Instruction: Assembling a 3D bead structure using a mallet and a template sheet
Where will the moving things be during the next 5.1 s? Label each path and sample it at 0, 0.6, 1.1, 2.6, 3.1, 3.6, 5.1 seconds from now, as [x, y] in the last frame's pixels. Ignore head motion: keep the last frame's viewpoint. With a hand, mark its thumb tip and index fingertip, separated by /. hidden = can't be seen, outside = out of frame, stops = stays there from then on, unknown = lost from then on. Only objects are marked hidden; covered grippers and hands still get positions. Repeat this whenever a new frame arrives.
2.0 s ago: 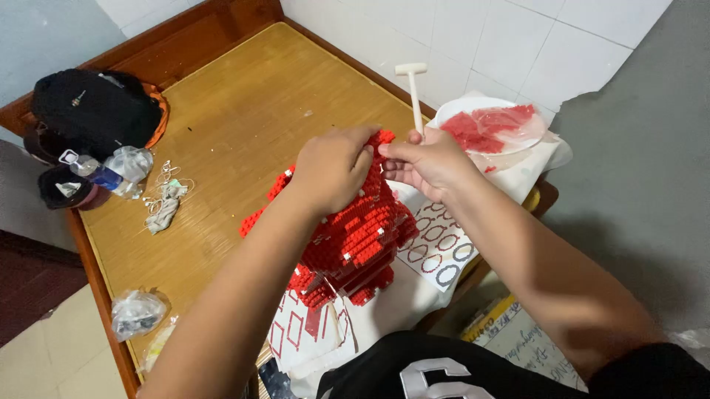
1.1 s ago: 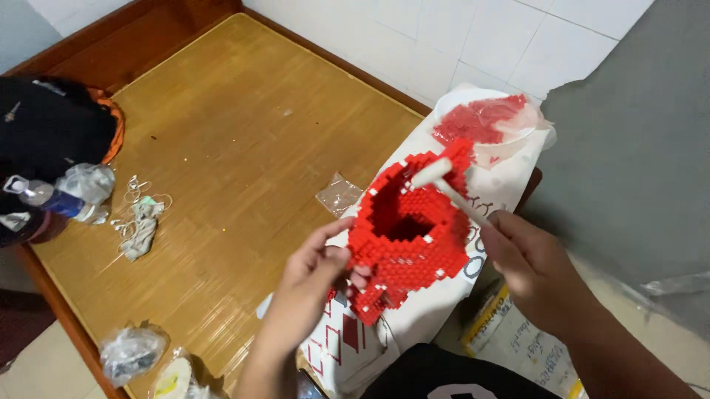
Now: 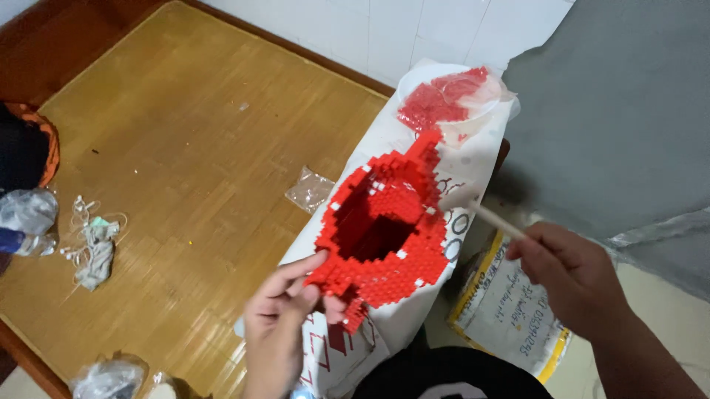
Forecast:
red bead structure: [385, 233] [378, 229] [382, 233] [384, 250] [384, 235] [383, 227] [378, 243]
small white mallet: [488, 216] [465, 96] [444, 89] [522, 155] [451, 67] [438, 60] [369, 267]
left hand: [313, 287]/[321, 256] [297, 302]/[305, 273] [300, 299]/[311, 271] [312, 284]/[325, 245] [302, 292]/[317, 252] [319, 284]/[317, 256] [311, 280]/[331, 237]
right hand: [527, 242]/[510, 262] [448, 164]/[482, 160] [430, 168]/[459, 152] [508, 211]/[498, 231] [428, 118]/[450, 129] [414, 134]/[444, 125] [412, 303]/[413, 308]

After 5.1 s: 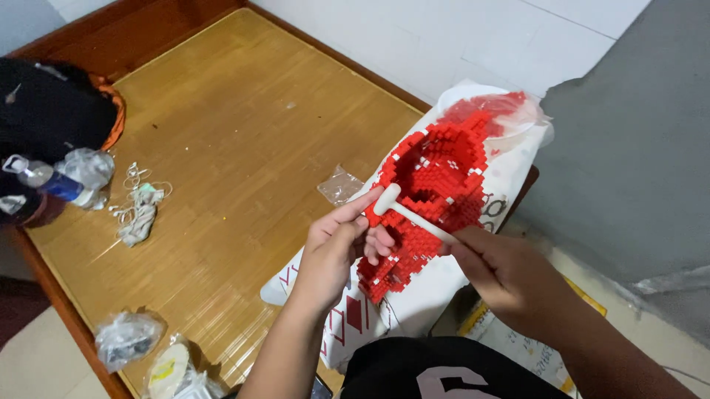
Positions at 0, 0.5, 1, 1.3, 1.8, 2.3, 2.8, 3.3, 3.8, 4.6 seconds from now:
red bead structure: [427, 199] [424, 208] [426, 204] [427, 202] [427, 204] [428, 207] [424, 208] [431, 203] [443, 190] [432, 197]
small white mallet: [416, 219] [443, 200] [417, 216] [424, 210] [501, 179] [418, 211] [441, 201] [472, 207] [556, 199] [496, 183]
left hand: [364, 223]/[385, 192] [357, 216]/[381, 190] [370, 221]/[389, 192] [369, 220]/[386, 192] [369, 219]/[383, 191] [363, 216]/[380, 188] [384, 221]/[384, 192] [394, 221]/[384, 197] [419, 223]/[379, 172] [437, 232]/[374, 176]
right hand: [452, 252]/[451, 261] [485, 251]/[455, 209] [455, 259]/[439, 257] [454, 257]/[443, 250] [528, 241]/[489, 241] [458, 253]/[443, 252] [466, 254]/[455, 252] [504, 248]/[511, 264] [577, 241]/[552, 242] [542, 199]/[524, 199]

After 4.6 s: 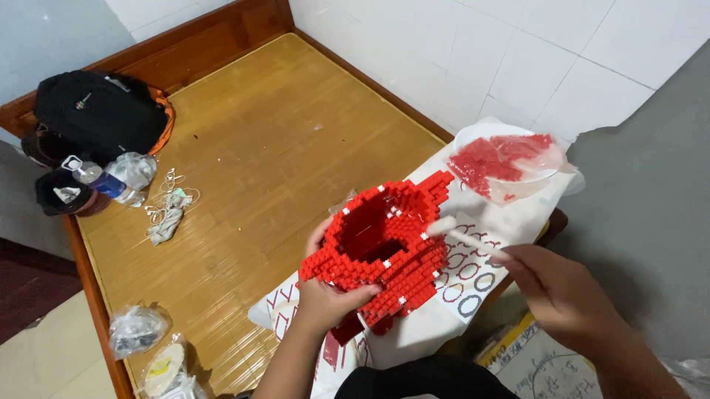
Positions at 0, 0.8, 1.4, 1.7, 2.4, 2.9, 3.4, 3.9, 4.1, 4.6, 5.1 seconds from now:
small white mallet: [466, 239] [430, 177] [367, 226] [367, 253] [447, 278] [486, 263] [551, 204] [470, 278] [463, 268] hidden hidden
left hand: [378, 287]/[331, 220] [377, 287]/[329, 213] [378, 287]/[333, 218] [377, 286]/[334, 218] [376, 288]/[334, 220] [375, 286]/[332, 220] [375, 287]/[332, 219] [374, 290]/[328, 224] [374, 290]/[327, 224] [263, 290]/[278, 215] [429, 284]/[357, 179]
right hand: [508, 264]/[495, 260] [475, 207]/[453, 222] [411, 248]/[401, 238] [419, 281]/[412, 282] [499, 310]/[488, 305] [535, 299]/[526, 295] [563, 236]/[551, 253] [476, 283]/[464, 282] [466, 264]/[462, 272] [500, 184]/[495, 167] [375, 233]/[362, 179]

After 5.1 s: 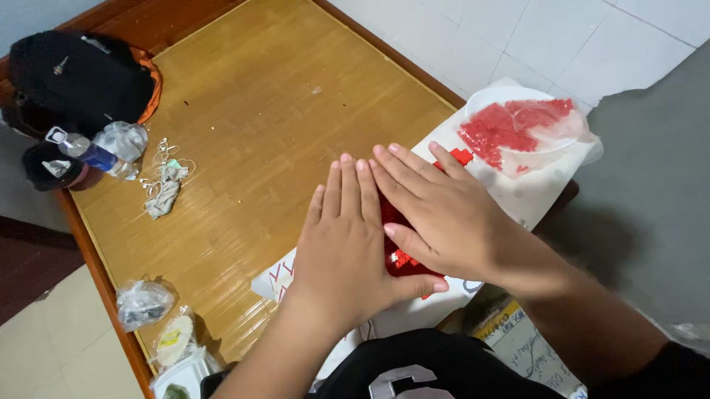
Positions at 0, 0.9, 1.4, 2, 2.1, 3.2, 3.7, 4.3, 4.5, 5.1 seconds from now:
red bead structure: [397, 238] [401, 253] [401, 253] [380, 230] [368, 222] [367, 239] [409, 272] [453, 279] [447, 266] [421, 288]
small white mallet: hidden hidden hidden hidden hidden hidden hidden [469, 245] [462, 237] [508, 204]
left hand: [445, 282]/[365, 166] [450, 291]/[370, 169] [302, 291]/[279, 228] [358, 285]/[329, 220] [347, 261]/[318, 197] [326, 224]/[302, 189] [362, 281]/[354, 239] [397, 290]/[327, 197] [404, 289]/[336, 202] [408, 278]/[343, 207]
right hand: [386, 228]/[371, 166] [417, 217]/[402, 161] [483, 238]/[478, 185] [413, 248]/[422, 187] [398, 224]/[404, 167] [404, 231]/[411, 180] [488, 235]/[494, 213] [465, 256]/[485, 259] [456, 256]/[475, 260] [512, 222]/[499, 228]

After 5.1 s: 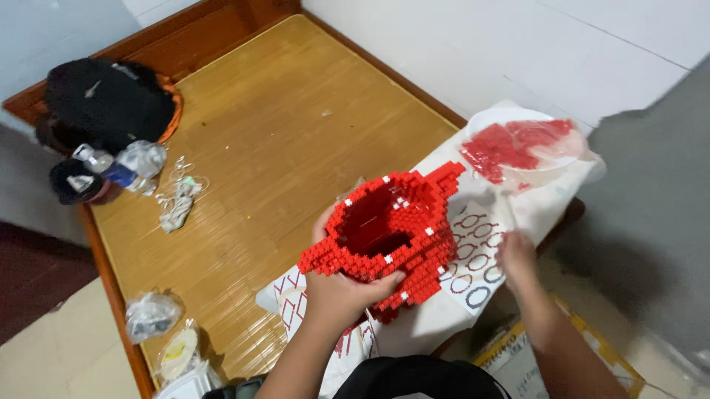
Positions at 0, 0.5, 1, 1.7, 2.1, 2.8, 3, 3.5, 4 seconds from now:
red bead structure: [386, 238] [382, 243] [380, 250] [375, 250] [376, 253] [375, 255] [377, 255] [371, 262] [391, 244]
small white mallet: [508, 216] [486, 232] [465, 258] [462, 250] [544, 252] [550, 236] [541, 224] [505, 235] [500, 279]
left hand: [400, 272]/[341, 206] [397, 269]/[340, 201] [394, 273]/[341, 205] [396, 278]/[338, 205] [395, 279]/[337, 206] [395, 279]/[337, 204] [395, 281]/[337, 205] [360, 301]/[319, 213] [354, 307]/[339, 253]
right hand: [512, 234]/[500, 240] [534, 290]/[525, 305] [483, 311]/[498, 325] [495, 303]/[513, 300] [550, 304]/[545, 301] [537, 287]/[520, 290] [535, 280]/[517, 283] [510, 293]/[483, 298] [497, 297]/[483, 304]

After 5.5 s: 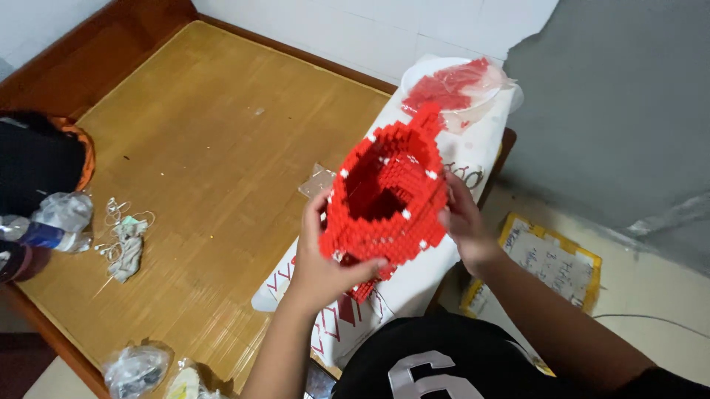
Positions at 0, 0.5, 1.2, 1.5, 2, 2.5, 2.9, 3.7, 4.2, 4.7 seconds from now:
red bead structure: [388, 199] [398, 300] [410, 293] [391, 218] [367, 187] [384, 205] [394, 237] [369, 192] [365, 209] [353, 219]
left hand: [383, 268]/[331, 190] [376, 345]/[340, 261] [385, 341]/[353, 258] [386, 299]/[334, 201] [369, 236]/[314, 174] [391, 278]/[327, 198] [385, 316]/[339, 230] [307, 203]/[313, 187] [299, 200]/[294, 174] [365, 232]/[309, 171]
right hand: [438, 210]/[444, 170] [447, 326]/[447, 232] [455, 316]/[444, 235] [440, 241]/[442, 180] [408, 187]/[410, 152] [429, 218]/[430, 166] [434, 256]/[434, 199] [441, 135]/[435, 104] [372, 168]/[359, 105] [336, 209]/[304, 160]

